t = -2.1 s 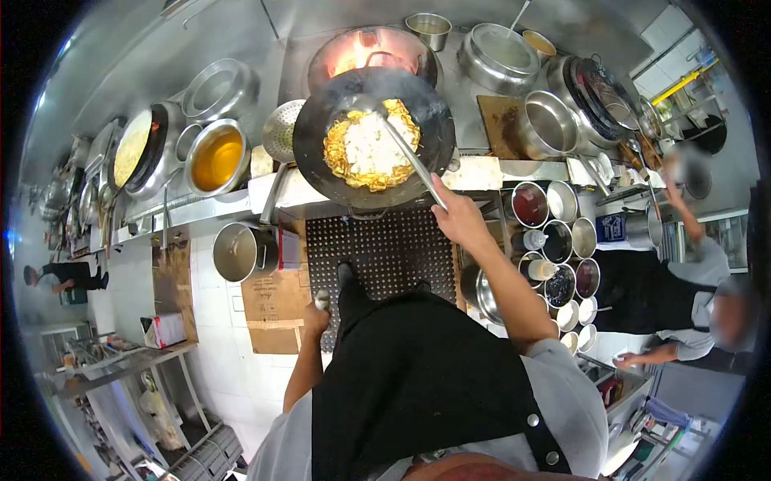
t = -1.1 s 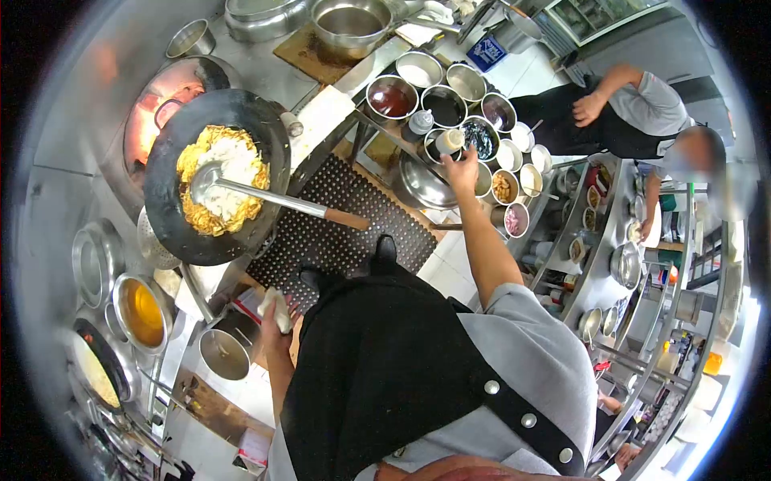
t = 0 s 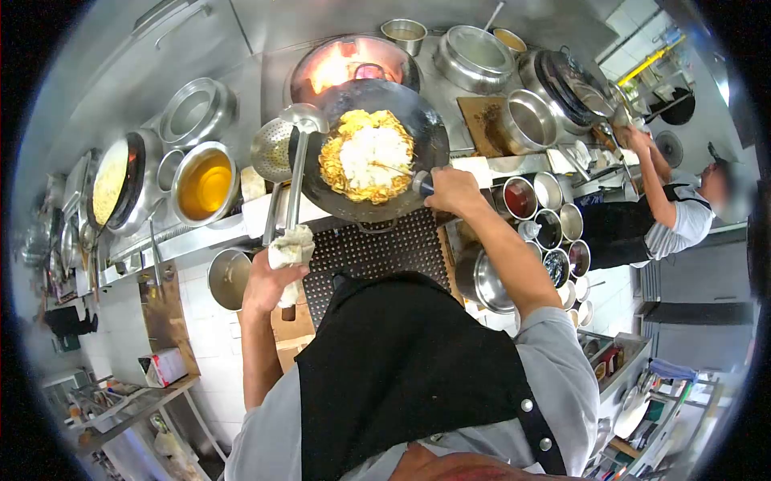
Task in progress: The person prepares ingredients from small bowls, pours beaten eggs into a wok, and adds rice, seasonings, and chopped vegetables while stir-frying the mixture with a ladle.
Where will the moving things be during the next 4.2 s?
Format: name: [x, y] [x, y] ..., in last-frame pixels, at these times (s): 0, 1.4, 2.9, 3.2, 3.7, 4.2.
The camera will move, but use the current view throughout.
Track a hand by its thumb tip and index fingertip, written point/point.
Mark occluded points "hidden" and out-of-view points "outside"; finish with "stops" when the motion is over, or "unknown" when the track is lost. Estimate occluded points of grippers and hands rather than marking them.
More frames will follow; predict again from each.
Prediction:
black wok: [369, 150] [369, 152] [350, 79] stops
steel ladle with wooden handle: [295, 198] [397, 199] [359, 39] [363, 37] [366, 33] [401, 24]
white cloth: [292, 254] [368, 238] [337, 120] stops
squeeze bottle with beige cap: [429, 183] [560, 251] hidden hidden hidden hidden
left hand: [303, 266]/[303, 245] [354, 215]/[371, 224] [340, 109]/[338, 111] stops
right hand: [431, 199]/[439, 179] [487, 241]/[495, 219] outside/[357, 11] [360, 2]/[365, 16] outside/[366, 12] outside/[398, 1]

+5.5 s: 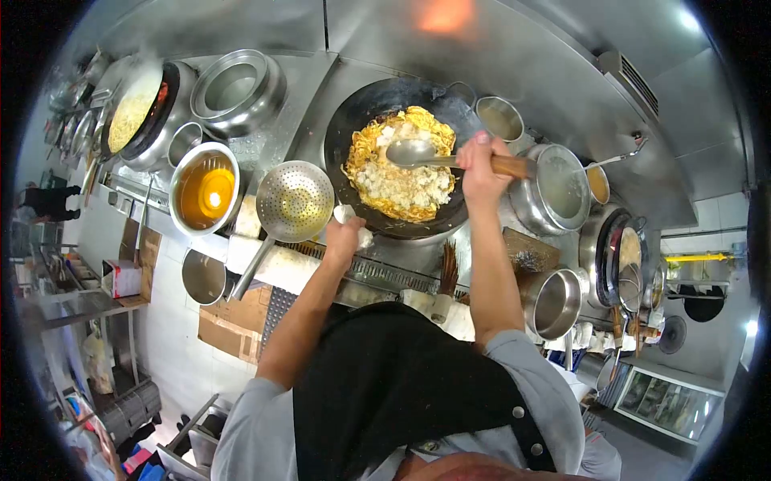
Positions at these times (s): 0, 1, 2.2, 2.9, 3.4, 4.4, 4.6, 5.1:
black wok: [404, 156] [392, 175] [394, 160] [394, 158] [392, 160] [384, 175] [383, 177] [394, 159]
steel ladle with wooden handle: [455, 161] [419, 185] [429, 177] [428, 156] [407, 200] [431, 204] [487, 230] [421, 177]
white cloth: [353, 225] [342, 237] [348, 220] [349, 221] [349, 222] [334, 242] [329, 243] [350, 221]
left hand: [360, 221]/[359, 215] [350, 233]/[352, 226] [355, 216]/[356, 210] [355, 217]/[354, 208] [355, 216]/[353, 213] [341, 237]/[342, 229] [337, 239]/[337, 229] [357, 218]/[358, 209]
right hand: [480, 135]/[469, 145] [467, 105]/[457, 130] [464, 118]/[460, 149] [458, 116]/[451, 138] [426, 162]/[430, 188] [482, 155]/[471, 183] [569, 224]/[535, 240] [449, 140]/[448, 166]

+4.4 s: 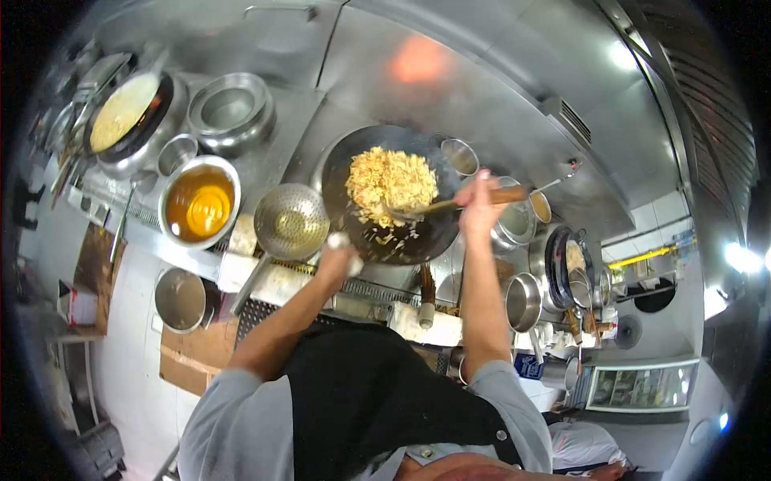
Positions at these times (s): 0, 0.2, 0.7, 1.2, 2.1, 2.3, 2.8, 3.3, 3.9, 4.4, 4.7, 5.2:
black wok: [390, 194] [389, 196] [393, 183] [395, 183] [380, 208] [388, 198] [389, 192] [393, 187] stops
steel ladle with wooden handle: [451, 203] [490, 216] [442, 186] [424, 175] [464, 174] [470, 198] [439, 212] [446, 213] [438, 190] [425, 186] [442, 181] [443, 179]
white cloth: [345, 251] [340, 252] [355, 235] [355, 234] [330, 278] [351, 247] [356, 242] [354, 240] stops
left hand: [352, 246]/[351, 240] [349, 247]/[347, 240] [362, 232]/[361, 225] [363, 226]/[360, 222] [343, 269]/[340, 263] [361, 242]/[356, 238] [366, 239]/[363, 233] [363, 237]/[361, 230] [366, 228]/[362, 224] stops
right hand: [486, 169]/[477, 188] [541, 205]/[521, 219] [461, 161]/[460, 178] [440, 153]/[436, 166] [502, 132]/[492, 150] [522, 142]/[513, 160] [482, 166]/[471, 184] [463, 195]/[459, 204] [452, 169]/[445, 182] [434, 168]/[432, 179] [466, 151]/[460, 166] [471, 149]/[464, 162]

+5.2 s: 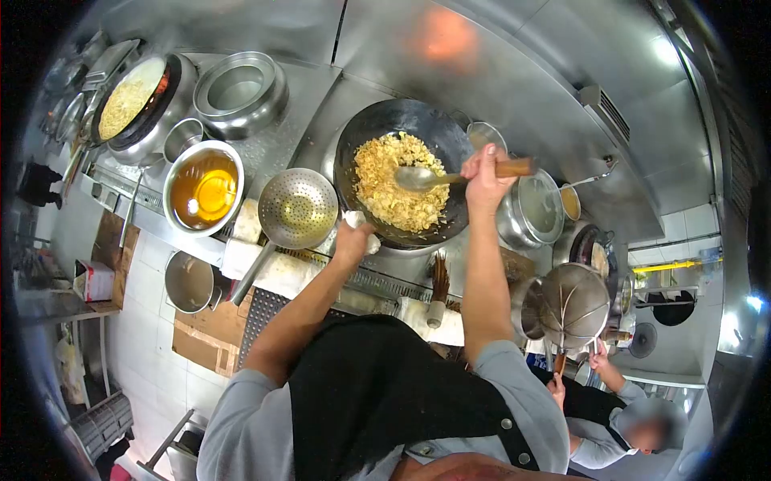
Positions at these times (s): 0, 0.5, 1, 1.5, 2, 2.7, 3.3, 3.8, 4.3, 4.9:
black wok: [405, 172] [405, 173] [406, 177] [397, 192] [394, 193] [406, 172] [406, 171] [406, 171] [405, 173] [402, 179]
steel ladle with wooden handle: [458, 177] [429, 174] [441, 200] [461, 183] [484, 231] [462, 191] [435, 171] [454, 185] [462, 177] [423, 201]
white cloth: [363, 230] [363, 230] [359, 234] [345, 257] [337, 262] [360, 227] [360, 227] [361, 227] [360, 227] [357, 233]
left hand: [372, 224]/[367, 213] [372, 224]/[367, 214] [366, 227]/[363, 225] [354, 251]/[353, 246] [346, 255]/[344, 248] [368, 222]/[366, 217] [369, 222]/[365, 216] [368, 221]/[365, 216] [370, 224]/[368, 221] [365, 226]/[365, 227]
right hand: [493, 143]/[484, 158] [452, 149]/[444, 165] [460, 171]/[453, 188] [514, 133]/[501, 147] [553, 189]/[534, 211] [493, 166]/[480, 179] [467, 155]/[457, 165] [487, 165]/[476, 177] [500, 154]/[490, 167] [437, 182]/[432, 200]

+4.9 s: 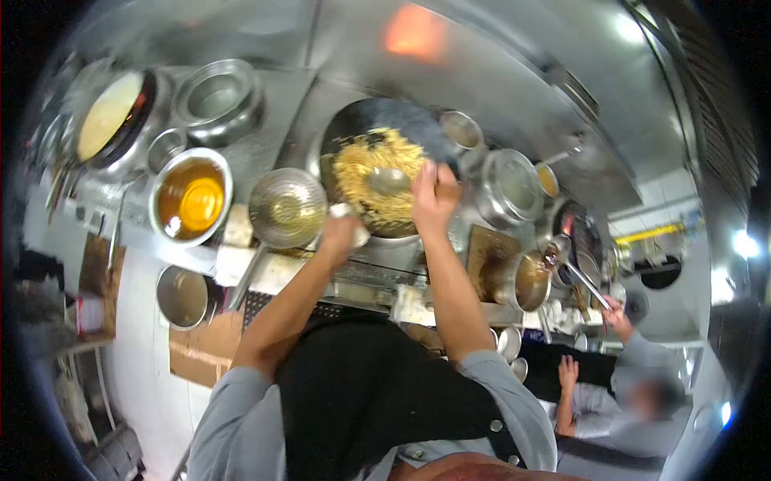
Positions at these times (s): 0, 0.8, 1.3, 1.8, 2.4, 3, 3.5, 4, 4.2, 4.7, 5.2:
black wok: [388, 167] [384, 178] [373, 246] [370, 280] [363, 284] [373, 281] [375, 265] [373, 210] [389, 175] [391, 169] [395, 164]
steel ladle with wooden handle: [414, 182] [448, 223] [458, 303] [416, 352] [416, 367] [446, 376] [414, 330] [503, 220] [433, 209] [438, 196] [476, 194]
white cloth: [349, 224] [357, 230] [331, 320] [336, 349] [338, 350] [335, 349] [336, 341] [331, 295] [352, 232] [351, 231] [356, 222]
left hand: [357, 215]/[356, 217] [366, 225]/[364, 222] [341, 309]/[340, 303] [342, 340]/[340, 338] [343, 342]/[341, 338] [341, 344]/[341, 336] [345, 334]/[343, 329] [343, 280]/[342, 268] [361, 227]/[361, 220] [360, 226]/[358, 221] [364, 213]/[361, 211]
right hand: [425, 162]/[423, 180] [503, 182]/[483, 198] [468, 284]/[463, 297] [422, 340]/[417, 347] [423, 352]/[415, 356] [453, 366]/[450, 372] [419, 329]/[415, 340] [572, 194]/[553, 205] [460, 180]/[455, 195] [460, 171]/[454, 186] [504, 171]/[494, 184]

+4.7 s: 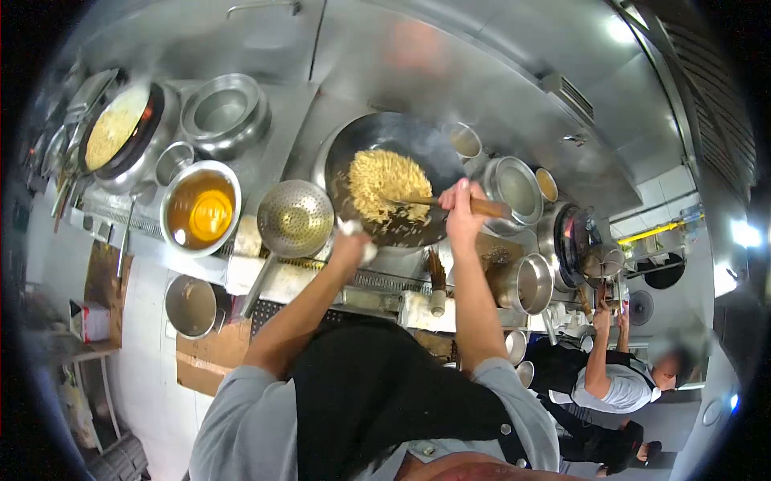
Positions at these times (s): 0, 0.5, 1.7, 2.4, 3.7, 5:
black wok: [395, 179] [399, 174] [396, 171] [379, 208] [395, 172] [382, 202]
steel ladle with wooden handle: [441, 202] [476, 198] [454, 160] [477, 161] [450, 191] [476, 159]
white cloth: [359, 239] [363, 231] [363, 228] [332, 287] [360, 227] [335, 279]
left hand: [367, 234]/[365, 229] [370, 222]/[368, 220] [370, 222]/[368, 219] [344, 278]/[347, 267] [367, 220]/[366, 216] [350, 266]/[348, 257]
right hand: [461, 179]/[455, 192] [502, 176]/[493, 189] [479, 139]/[471, 150] [531, 114]/[516, 127] [473, 174]/[464, 186] [519, 120]/[507, 133]

